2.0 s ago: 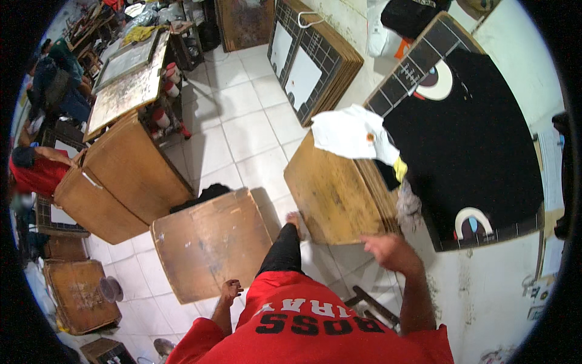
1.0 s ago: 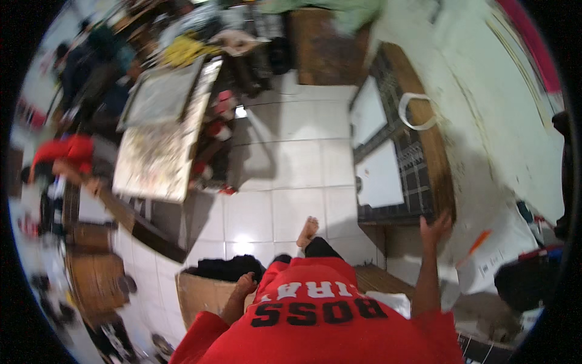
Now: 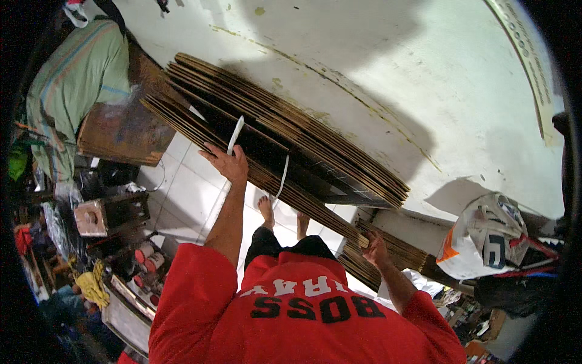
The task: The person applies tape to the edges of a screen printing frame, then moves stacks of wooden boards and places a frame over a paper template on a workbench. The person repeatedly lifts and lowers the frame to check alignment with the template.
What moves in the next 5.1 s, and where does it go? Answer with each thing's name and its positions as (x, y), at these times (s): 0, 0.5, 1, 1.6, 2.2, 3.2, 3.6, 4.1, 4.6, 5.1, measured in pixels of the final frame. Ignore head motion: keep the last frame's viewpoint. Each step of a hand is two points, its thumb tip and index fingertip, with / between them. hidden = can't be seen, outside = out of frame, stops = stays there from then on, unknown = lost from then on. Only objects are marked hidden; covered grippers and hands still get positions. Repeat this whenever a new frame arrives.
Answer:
white tape strip: (236, 136) (210, 139) (226, 126) (226, 122) (247, 111) (242, 120) (247, 110) (250, 104) stops
stack of wooden grid boards: (318, 196) (315, 214) (319, 218) (328, 241) (326, 235) (329, 239) (326, 241) (340, 238) (331, 236) (334, 235)
stack of wooden grid boards: (195, 127) (185, 140) (192, 131) (210, 141) (211, 121) (205, 138) (216, 133) (223, 128) (221, 121) (217, 118)
left hand: (236, 143)/(206, 140) (210, 147)/(195, 140) (220, 136)/(203, 130) (221, 131)/(204, 125) (240, 124)/(229, 109) (232, 131)/(223, 116) (236, 123)/(227, 108) (240, 118)/(232, 102) (245, 116)/(235, 101) (245, 114)/(240, 100)
right hand: (364, 247)/(369, 233) (366, 256)/(362, 240) (384, 268)/(386, 254) (381, 252)/(389, 235) (366, 232)/(372, 217) (392, 253)/(389, 237) (389, 281)/(391, 267) (382, 202)/(401, 185) (376, 224)/(380, 212) (388, 233)/(391, 226)

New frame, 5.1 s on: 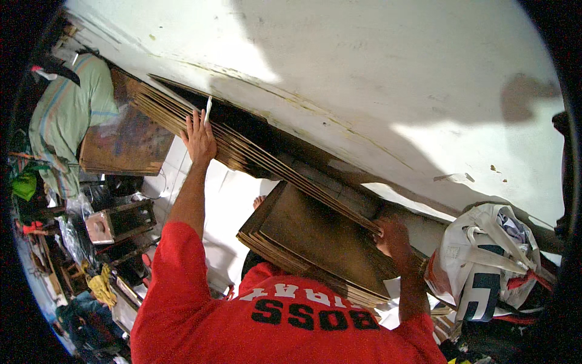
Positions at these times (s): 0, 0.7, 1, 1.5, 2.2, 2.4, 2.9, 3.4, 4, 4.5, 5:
white tape strip: (208, 109) (227, 178) (291, 237) (378, 225) (393, 216) (393, 216) hidden hidden hidden hidden hidden
stack of wooden grid boards: (316, 238) (331, 241) (353, 246) (353, 246) (342, 195) (345, 187) stops
stack of wooden grid boards: (191, 127) (214, 121) stops
grid board with white shirt template: hidden (208, 141) (208, 141) (208, 141) (208, 141) (208, 141) (194, 136) (199, 146) (77, 220) (41, 258) (153, 346)
left hand: (208, 123)/(203, 109) (216, 173)/(238, 170) (290, 239)/(294, 219) (276, 250)/(276, 233) (230, 275)/(228, 269) (244, 269)/(242, 262) (200, 277)/(200, 274) (220, 278)/(223, 277) (205, 282)/(206, 278) (96, 310)/(93, 292) outside
right hand: (377, 237)/(380, 228) (333, 252)/(348, 226) (315, 261)/(312, 255) (383, 218)/(383, 210) (358, 187)/(365, 172) (274, 181)/(268, 158) (236, 151)/(231, 127) (191, 142)/(192, 127) (48, 225)/(45, 214) (25, 219)/(20, 187) (95, 282)/(114, 298)

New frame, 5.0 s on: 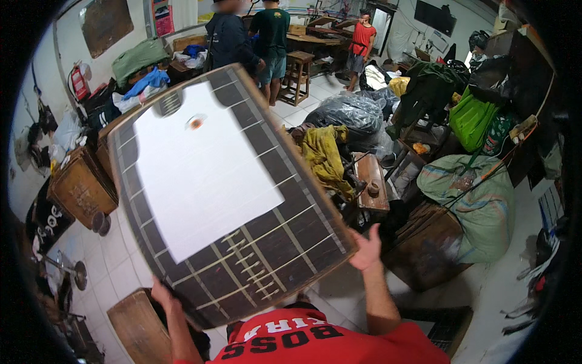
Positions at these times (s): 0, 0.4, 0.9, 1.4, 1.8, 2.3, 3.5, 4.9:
grid board with white shirt template: (223, 196) (128, 237) (130, 234) (136, 230) (142, 213) (135, 212) (130, 209) (242, 244)
wooden screen printing frame: (261, 186) (261, 186) (261, 186) (261, 186) (261, 186) (261, 186) (269, 195) (295, 143)
left hand: (153, 274)/(162, 270) (100, 308)/(105, 305) (94, 294)/(98, 296) (89, 281)/(99, 285) (93, 253)/(101, 259) (90, 243)/(97, 247) (93, 252)/(97, 253) (186, 213)/(183, 207)
right hand: (379, 224)/(343, 229) (240, 251)/(234, 262) (219, 272)/(220, 279) (221, 287)/(225, 290) (209, 277)/(215, 277) (201, 274)/(206, 275) (259, 247)/(265, 229) (323, 174)/(335, 163)

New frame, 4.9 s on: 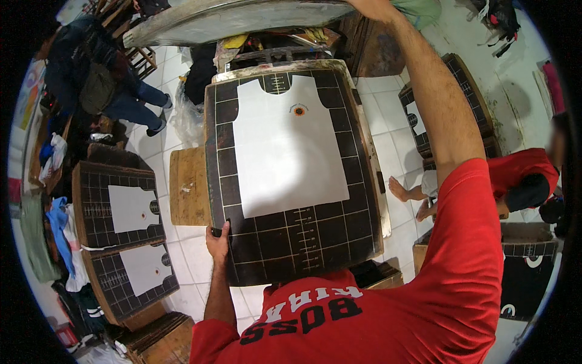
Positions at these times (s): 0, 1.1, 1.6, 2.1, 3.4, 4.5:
wooden screen printing frame: (246, 18) (234, 20) (266, 70) (274, 103) (271, 105) (280, 127)
left hand: (227, 223)/(215, 226) (230, 223)/(212, 228) (205, 134)/(220, 125) (219, 155)/(233, 149) (219, 156)/(233, 150) (206, 184)/(202, 196)
right hand: outside outside (335, 88)/(333, 69) (324, 125)/(309, 116) (308, 119)/(292, 114) (386, 173)/(382, 173)

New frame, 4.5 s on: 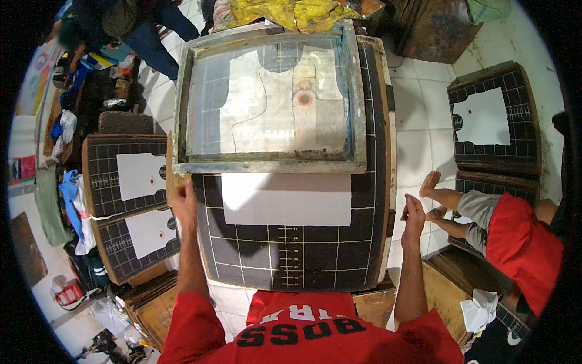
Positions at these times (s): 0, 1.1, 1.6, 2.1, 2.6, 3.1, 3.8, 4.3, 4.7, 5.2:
grid board with white shirt template: (287, 182) (292, 184) (290, 191) (290, 198) (290, 202) stops
left hand: (191, 179)/(190, 187) (201, 223)/(192, 219) (196, 228)/(192, 224) (195, 228)/(193, 224) (195, 231)/(190, 226) (195, 231)/(190, 225) (194, 232)/(190, 226) (197, 228)/(195, 223) stops
right hand: (405, 198)/(401, 194) (384, 211)/(390, 203) (387, 217)/(395, 210) (387, 214)/(393, 209) (388, 217)/(395, 210) (388, 219)/(394, 209) (389, 221)/(395, 212) (388, 218)/(393, 210) stops

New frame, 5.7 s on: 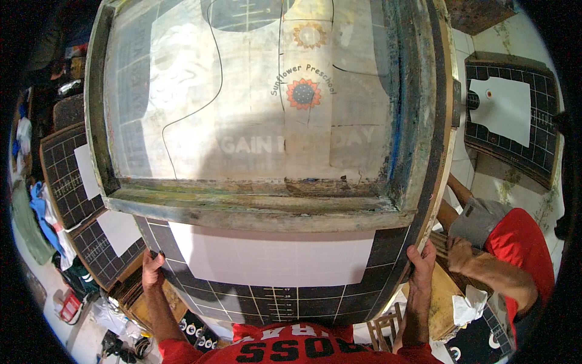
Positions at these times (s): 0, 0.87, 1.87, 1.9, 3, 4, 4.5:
grid board with white shirt template: (275, 233) (276, 234) (272, 211) (273, 211) (307, 308) stops
wooden screen printing frame: (255, 97) (255, 97) (255, 97) (224, 90) (219, 75) (225, 72) (227, 76)
left hand: (160, 253)/(160, 238) (161, 255)/(158, 241) (166, 247)/(159, 229) (167, 247)/(158, 227) (206, 176)/(240, 140) (214, 163)/(261, 114) (209, 160)/(263, 106)
right hand: (409, 247)/(412, 234) (411, 248)/(413, 233) (354, 230)/(380, 203) (343, 224)/(361, 196) (347, 314)/(365, 321) (359, 279)/(386, 223) (285, 146)/(284, 52)

